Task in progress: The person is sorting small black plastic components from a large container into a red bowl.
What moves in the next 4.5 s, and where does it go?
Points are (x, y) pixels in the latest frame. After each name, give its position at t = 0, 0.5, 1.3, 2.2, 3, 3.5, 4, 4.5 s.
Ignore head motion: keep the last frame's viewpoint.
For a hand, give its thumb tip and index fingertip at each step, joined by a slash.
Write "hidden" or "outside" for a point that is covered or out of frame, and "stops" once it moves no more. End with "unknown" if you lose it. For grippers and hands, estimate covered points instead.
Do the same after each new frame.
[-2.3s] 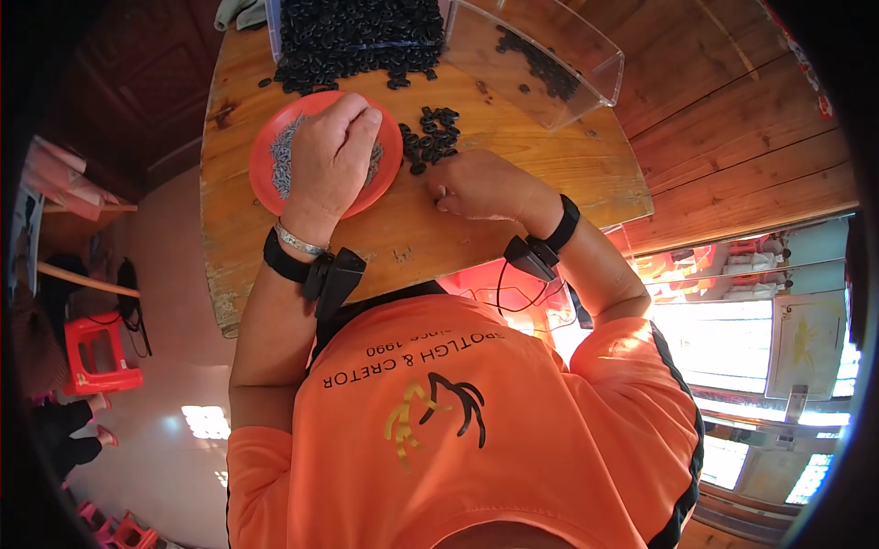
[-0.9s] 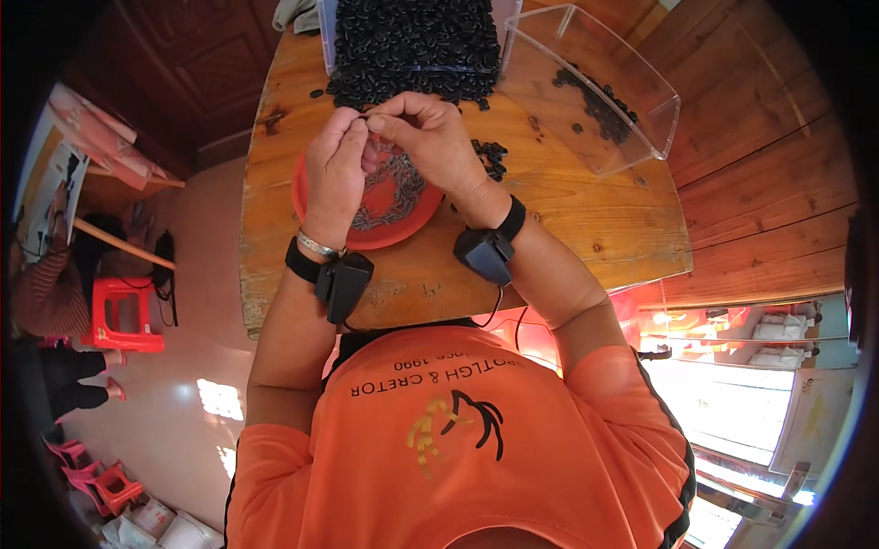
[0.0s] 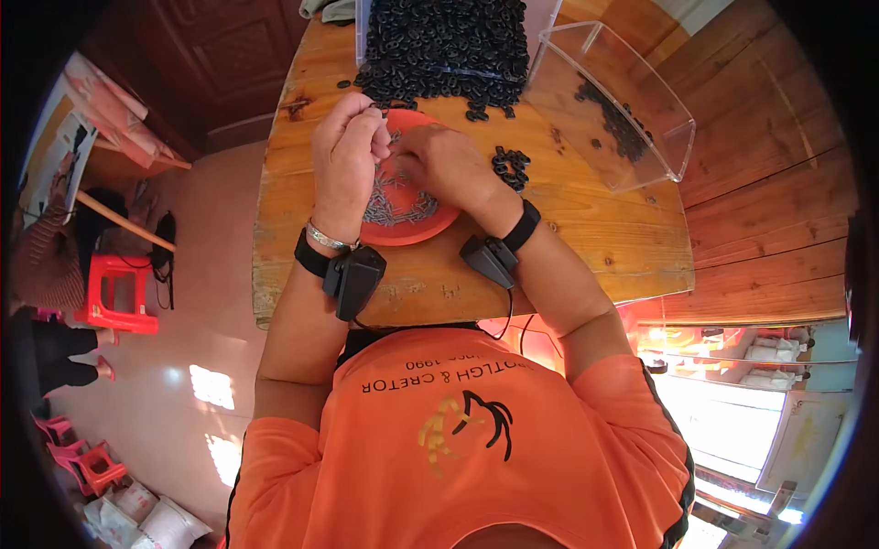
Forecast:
black oval plastic piece: (380, 111) (384, 113) (395, 119) (374, 110) (357, 100) (379, 114) (375, 110) (369, 108)
left hand: (374, 111)/(382, 122) (380, 117)/(385, 126) (388, 120)/(401, 123) (364, 111)/(372, 121) (350, 102)/(360, 112) (369, 110)/(376, 121) (365, 108)/(372, 118) (358, 105)/(366, 117)
right hand: (406, 165)/(404, 156) (414, 129)/(404, 125) (419, 117)/(410, 106) (403, 197)/(398, 192) (398, 190)/(401, 184) (419, 167)/(420, 159) (425, 173)/(420, 162) (406, 185)/(400, 175)

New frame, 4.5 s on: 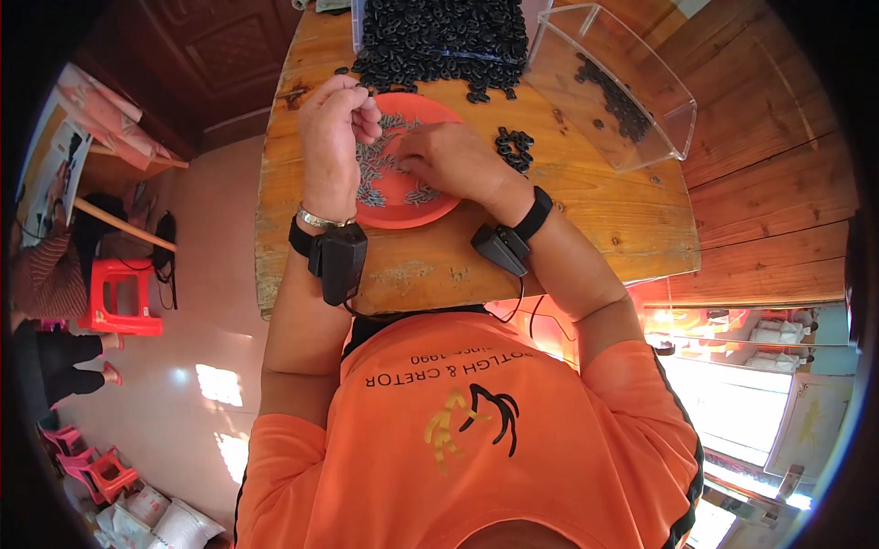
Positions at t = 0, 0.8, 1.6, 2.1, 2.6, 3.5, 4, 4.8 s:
black oval plastic piece: (369, 91) (382, 100) (407, 117) (413, 123) (408, 120) (413, 113) (416, 115) (419, 119)
small gray pin: hidden (402, 126) (412, 124) (417, 128) (412, 124) (421, 113) stops
left hand: (358, 89)/(367, 100) (371, 99)/(380, 107) (396, 113)/(404, 126) (405, 120)/(412, 131) (396, 116)/(404, 124) (411, 114)/(412, 124) (414, 119)/(410, 121) (417, 122)/(412, 121)
right hand: (409, 168)/(403, 159) (422, 134)/(411, 128) (418, 128)/(411, 125) (421, 136)/(418, 128) (420, 130)/(415, 121) (430, 111)/(420, 112) (437, 110)/(438, 115) (435, 116)/(437, 116)

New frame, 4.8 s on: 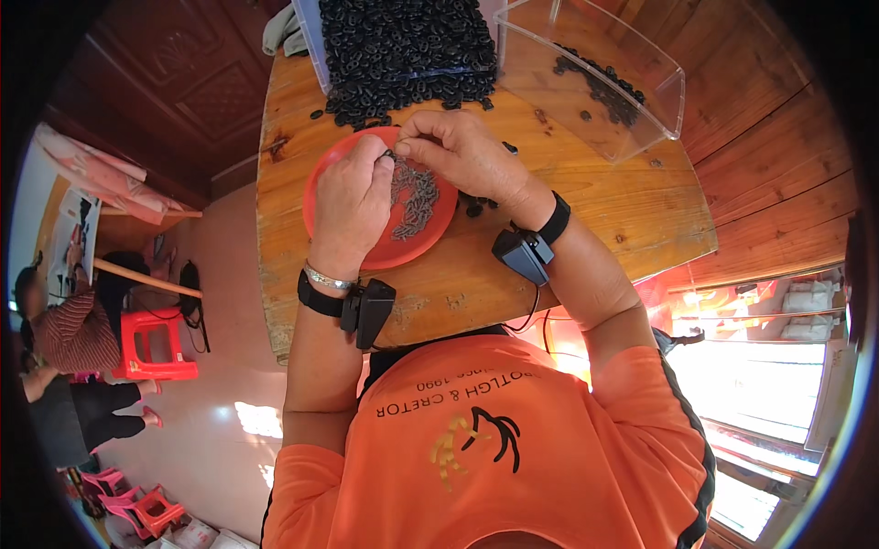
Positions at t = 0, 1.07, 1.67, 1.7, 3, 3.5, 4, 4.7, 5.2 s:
black oval plastic piece: (389, 155) (377, 145) (381, 146) (380, 146) (407, 166) (407, 163) (402, 163) (406, 164) (410, 163)
black oval plastic piece: hidden hidden hidden hidden (455, 142) (428, 167) (421, 176) (421, 172) (428, 167)
left hand: (386, 159)/(382, 159) (376, 149)/(382, 159) (380, 152)/(384, 161) (380, 153)/(385, 162) (402, 169)/(410, 175) (397, 166)/(411, 172) (391, 163)/(404, 170) (398, 163)/(412, 170) (406, 166)/(416, 172)
right hand: (405, 148)/(409, 147) (497, 116)/(497, 106) (503, 149)/(504, 140) (505, 150)/(507, 141) (458, 153)/(446, 135) (437, 178)/(421, 156) (431, 187)/(420, 168) (431, 181)/(420, 167) (438, 171)/(427, 154)

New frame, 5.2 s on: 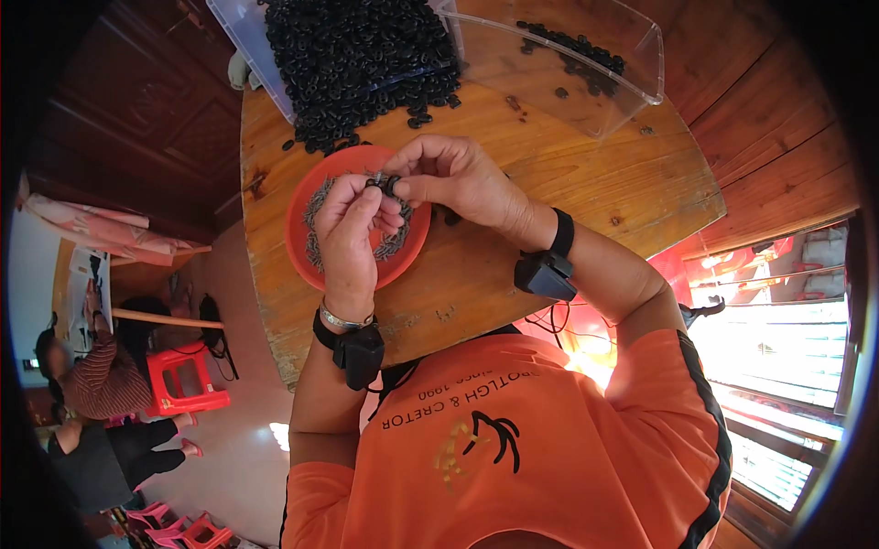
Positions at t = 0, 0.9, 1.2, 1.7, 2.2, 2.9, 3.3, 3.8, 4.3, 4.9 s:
black oval plastic piece: (374, 184) (384, 192) (383, 192) (382, 192) (382, 191) (386, 189) (390, 198) (393, 207) (388, 215) (487, 58)
black oval plastic piece: (391, 185) (399, 180) (396, 176) (397, 180) (388, 183) (391, 181) (391, 191) (393, 202) (389, 211) (490, 54)
left hand: (370, 188)/(382, 191) (384, 197)/(390, 201) (384, 197)/(389, 204) (382, 198)/(387, 206) (383, 196)/(391, 201) (381, 195)/(390, 204) (380, 199)/(378, 194) (388, 213)/(377, 200) (381, 225)/(372, 210) (370, 192)/(369, 185)
right hand: (401, 188)/(388, 173) (407, 179)/(393, 168) (408, 178)/(396, 167) (408, 183)/(393, 172) (402, 191)/(388, 177) (401, 203)/(386, 172) (402, 215)/(382, 183) (406, 224)/(383, 196) (402, 229)/(377, 203) (494, 73)/(491, 52)

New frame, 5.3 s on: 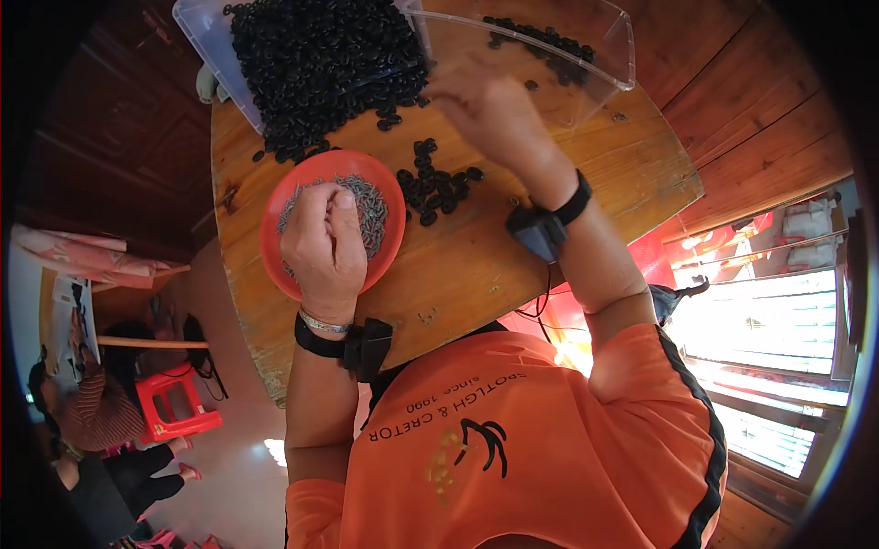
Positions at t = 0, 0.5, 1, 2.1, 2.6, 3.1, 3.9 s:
black oval plastic piece: hidden (416, 143) (404, 140) (325, 184) (274, 185) (282, 182) (286, 182)
left hand: (341, 195)/(342, 198) (336, 187)/(338, 192) (344, 187)/(347, 190) (305, 179)/(324, 183) (264, 190)/(276, 190) (273, 185)/(284, 183) (274, 184)/(287, 182)
right hand: (447, 94)/(440, 81) (438, 145)/(433, 137) (408, 135)/(399, 135) (339, 179)/(324, 176) (345, 220)/(336, 205) (338, 204)/(335, 195) (350, 244)/(354, 239)

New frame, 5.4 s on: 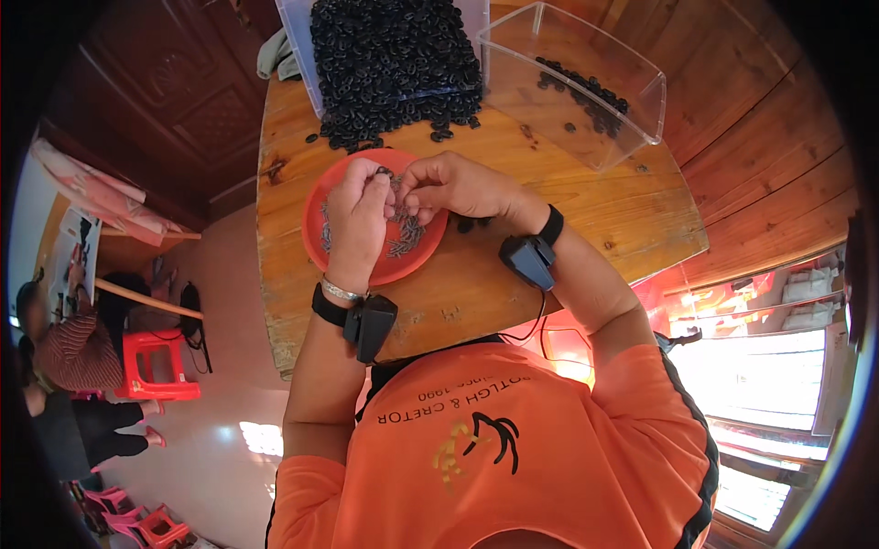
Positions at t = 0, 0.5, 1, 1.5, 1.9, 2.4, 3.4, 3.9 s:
black oval plastic piece: (383, 172) (400, 183) (400, 182) (398, 184) (398, 185) (392, 182) (401, 183) (401, 184)
left hand: (382, 176)/(389, 181) (400, 189)/(399, 193) (397, 188)/(397, 193) (398, 188)/(399, 193) (398, 187)/(399, 192) (395, 185)/(397, 193) (400, 190)/(399, 194) (400, 193)/(396, 195)
right hand: (409, 207)/(404, 209) (413, 165)/(412, 175) (412, 166)/(407, 176) (409, 171)/(406, 179) (407, 177)/(406, 183) (405, 176)/(404, 180) (418, 178)/(422, 180) (419, 179)/(425, 178)

